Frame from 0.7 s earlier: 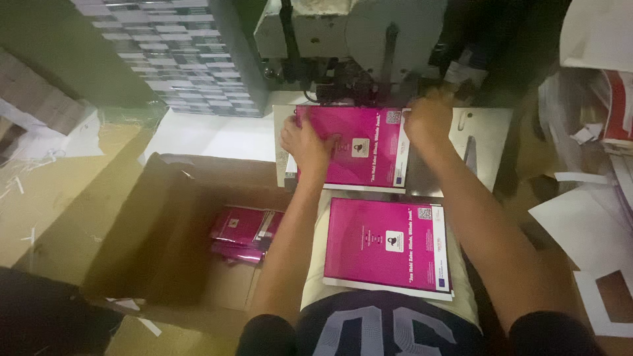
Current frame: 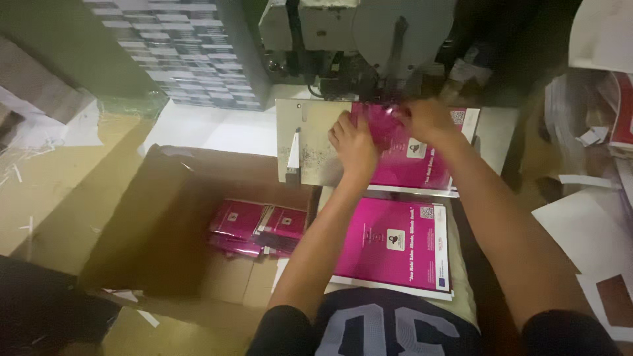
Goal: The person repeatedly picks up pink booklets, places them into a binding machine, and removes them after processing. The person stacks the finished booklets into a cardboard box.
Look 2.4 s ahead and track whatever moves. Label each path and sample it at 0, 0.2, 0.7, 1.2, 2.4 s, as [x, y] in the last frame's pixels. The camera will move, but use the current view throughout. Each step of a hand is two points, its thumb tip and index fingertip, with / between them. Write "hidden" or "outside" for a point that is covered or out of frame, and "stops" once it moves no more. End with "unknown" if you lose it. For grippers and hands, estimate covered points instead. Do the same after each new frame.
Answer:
pink booklet: [411, 149] [412, 149] [254, 138] [265, 221] [263, 238]
pink booklet: [388, 243] [388, 243] [388, 243] [383, 244] [422, 190]
left hand: [370, 134]/[362, 113] [370, 134]/[361, 115] [261, 173]/[245, 173] [250, 238]/[252, 237] [415, 234]/[406, 189]
right hand: [400, 117]/[405, 115] [400, 126]/[409, 120] [406, 207]/[394, 194] [422, 235]/[432, 213] [413, 270]/[393, 261]

